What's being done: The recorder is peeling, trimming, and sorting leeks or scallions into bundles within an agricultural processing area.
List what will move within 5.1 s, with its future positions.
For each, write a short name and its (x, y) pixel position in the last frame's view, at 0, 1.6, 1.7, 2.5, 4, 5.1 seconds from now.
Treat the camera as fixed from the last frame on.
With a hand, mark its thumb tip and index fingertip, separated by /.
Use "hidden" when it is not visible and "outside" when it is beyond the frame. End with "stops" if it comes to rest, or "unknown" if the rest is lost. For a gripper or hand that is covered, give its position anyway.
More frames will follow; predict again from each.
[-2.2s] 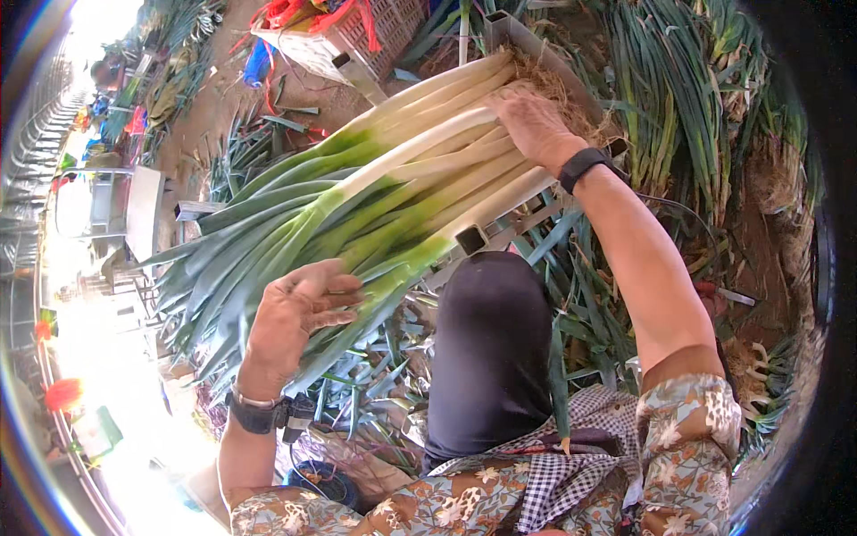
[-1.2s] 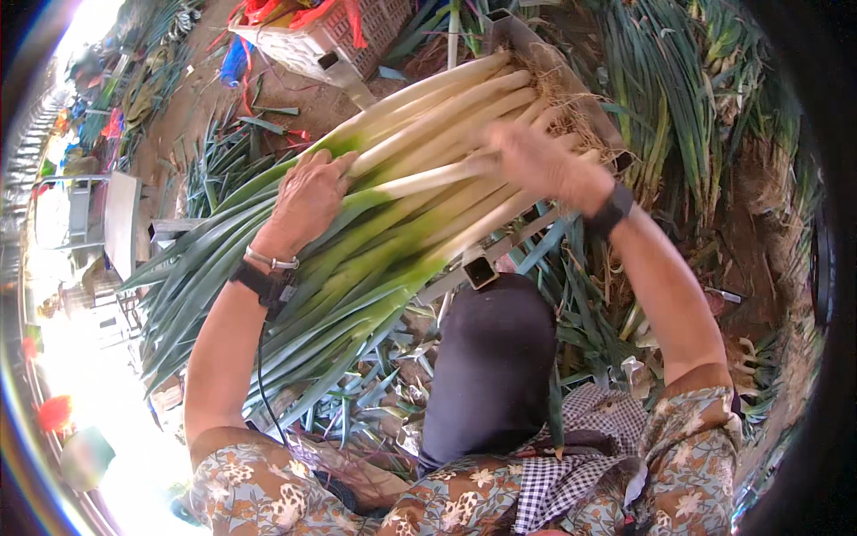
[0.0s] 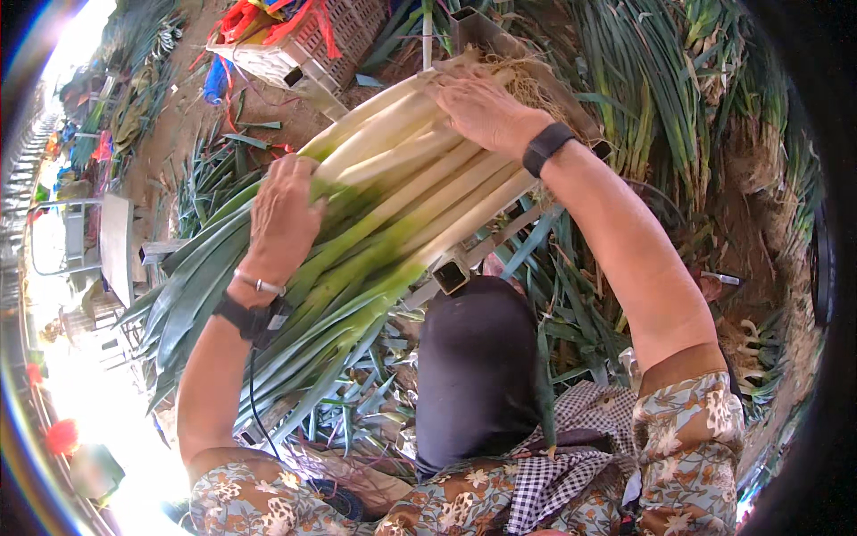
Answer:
peeled leek with bent white stem: (351, 177) (392, 191) (392, 191) hidden hidden hidden
thick leek with broad green leaves: hidden hidden hidden (578, 192) (734, 316) (698, 161)
left hand: (322, 204)/(319, 162) (363, 205)/(364, 162) (361, 199)/(362, 157) (726, 224)/(716, 216) (722, 227)/(712, 228) (658, 114)/(664, 126)
right hand: (445, 110)/(424, 77) (548, 225)/(548, 198) (566, 235)/(568, 214) (594, 213)/(585, 206) (692, 422)/(683, 426) (618, 301)/(620, 288)

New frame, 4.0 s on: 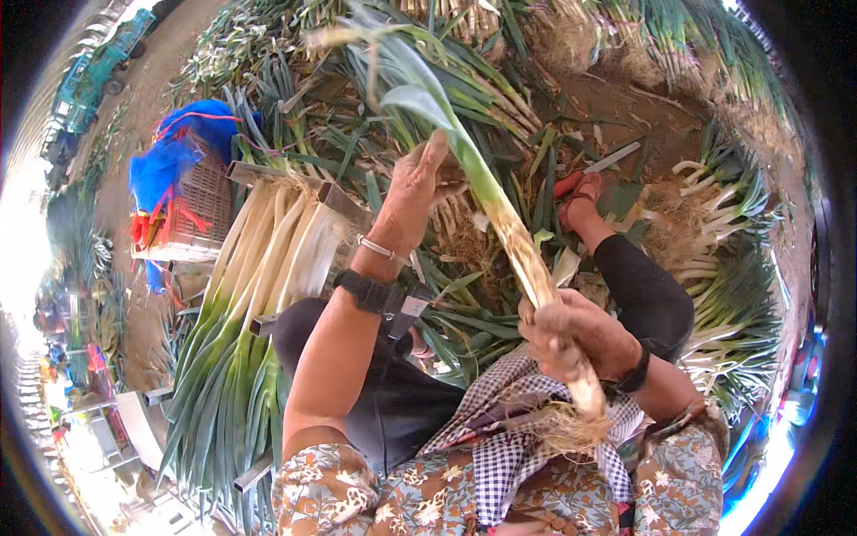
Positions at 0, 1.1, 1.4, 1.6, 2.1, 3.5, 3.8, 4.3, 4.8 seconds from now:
thick leek with broad green leaves: (489, 194) (378, 130) (373, 125) (425, 117) (409, 194) (426, 210) (420, 184) (422, 193) (401, 188)
left hand: (444, 143)/(458, 148) (313, 145)/(343, 136) (316, 126)/(349, 130) (525, 271)/(520, 272) (353, 113)/(363, 106) (341, 101)/(411, 124) (343, 97)/(396, 96) (343, 97)/(402, 91) (312, 94)/(347, 88)
right hand: (545, 316)/(541, 326) (430, 270)/(429, 259) (442, 250)/(443, 229) (487, 236)/(491, 203) (486, 301)/(471, 264) (493, 309)/(491, 303) (467, 255)/(476, 216) (456, 269)/(470, 244) (464, 331)/(459, 313)

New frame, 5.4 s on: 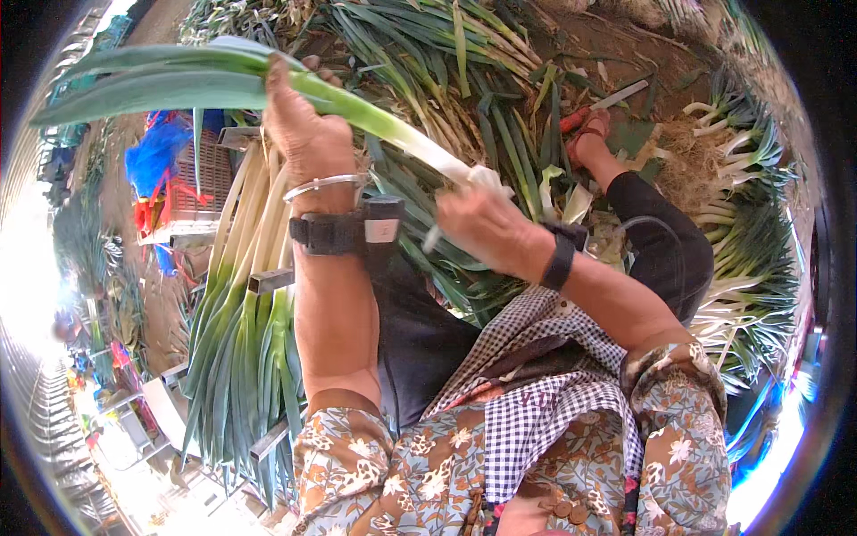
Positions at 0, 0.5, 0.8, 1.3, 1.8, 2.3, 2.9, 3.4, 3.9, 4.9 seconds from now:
thick leek with broad green leaves: (368, 118) (337, 114) (346, 114) (315, 101) (328, 110) (342, 116) (337, 105) (319, 125) (341, 127) (320, 118)
left hand: (275, 59)/(283, 64) (226, 74)/(246, 68) (281, 48)/(298, 42) (246, 46)/(271, 46) (243, 85)/(268, 85) (230, 63)/(296, 53) (234, 75)/(317, 65) (187, 104)/(285, 54) (212, 90)/(325, 46) (179, 104)/(271, 63)
right hand: (459, 225)/(456, 221) (456, 177)/(451, 148) (422, 185)/(434, 167) (564, 275)/(563, 267) (451, 155)/(448, 128) (437, 243)/(424, 242) (456, 185)/(461, 182) (489, 173)/(476, 168) (444, 189)/(441, 184) (454, 222)/(469, 194)

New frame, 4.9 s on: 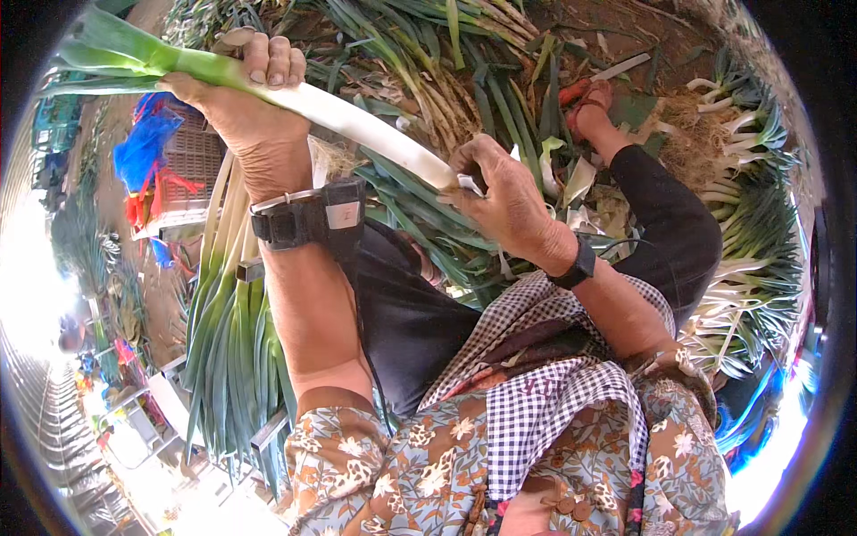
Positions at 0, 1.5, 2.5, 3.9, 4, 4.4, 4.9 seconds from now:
thick leek with broad green leaves: (295, 96) (281, 107) (264, 119) (244, 130) (240, 123) (249, 118) (279, 111)
left hand: (150, 98)/(238, 45) (183, 88)/(222, 67) (180, 84)/(192, 77) (155, 124)/(180, 115) (191, 119)/(188, 107) (175, 108)/(194, 65) (181, 114)/(213, 88)
right hand: (446, 197)/(461, 167) (442, 212)/(453, 189) (519, 224)/(522, 206) (539, 197)/(531, 178) (481, 177)/(472, 145) (480, 275)/(460, 258) (678, 308)/(657, 296)

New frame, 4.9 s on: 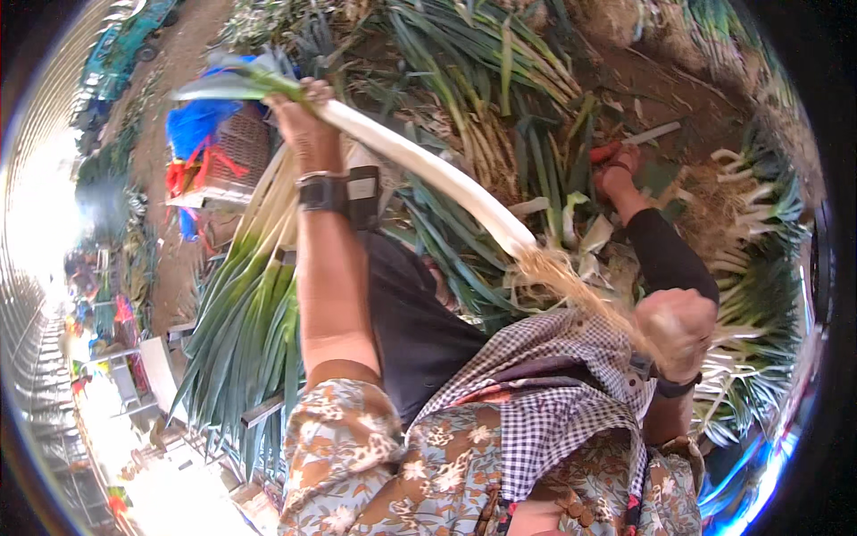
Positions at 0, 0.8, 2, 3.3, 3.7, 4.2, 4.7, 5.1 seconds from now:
thick leek with broad green leaves: (351, 121) (678, 114) hidden hidden hidden hidden hidden hidden
slender leek with curved stem: hidden hidden (469, 99) (506, 131) (505, 141) (497, 130) (553, 93) (527, 89)
left hand: (261, 97)/(298, 83) (614, 153)/(613, 147) (426, 113)/(441, 120) (485, 84)/(515, 84) (491, 93)/(509, 78) (483, 85)/(506, 79) (530, 184)/(531, 174) (551, 160)/(540, 153)
right hand: (665, 346)/(648, 336) (635, 194)/(624, 190) (475, 137)/(479, 145) (539, 193)/(538, 173) (552, 192)/(544, 198) (515, 238)/(515, 228) (546, 219)/(547, 217) (534, 210)/(546, 205)

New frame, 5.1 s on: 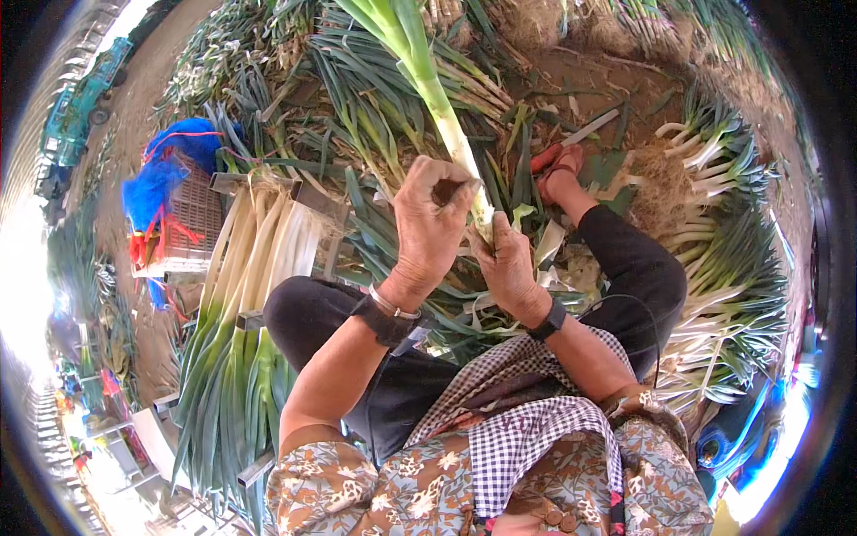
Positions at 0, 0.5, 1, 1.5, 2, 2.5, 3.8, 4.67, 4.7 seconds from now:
slender leek with curved stem: (442, 114) (400, 159) (400, 136) (348, 161) (307, 171) (332, 167) (314, 195) (338, 179) (338, 179)
left hand: (471, 184)/(458, 180) (389, 125)/(419, 123) (364, 127)/(410, 108) (291, 127)/(319, 100) (235, 131)/(271, 100) (275, 129)/(329, 114) (208, 143)/(280, 120) (285, 132)/(296, 131) (290, 132)/(298, 131)
right hand: (469, 234)/(482, 226) (446, 284)/(449, 257) (449, 254)/(453, 237) (458, 276)/(440, 262) (511, 313)/(507, 307) (395, 204)/(396, 209) (481, 261)/(479, 265) (440, 277)/(444, 263) (440, 280)/(445, 266)

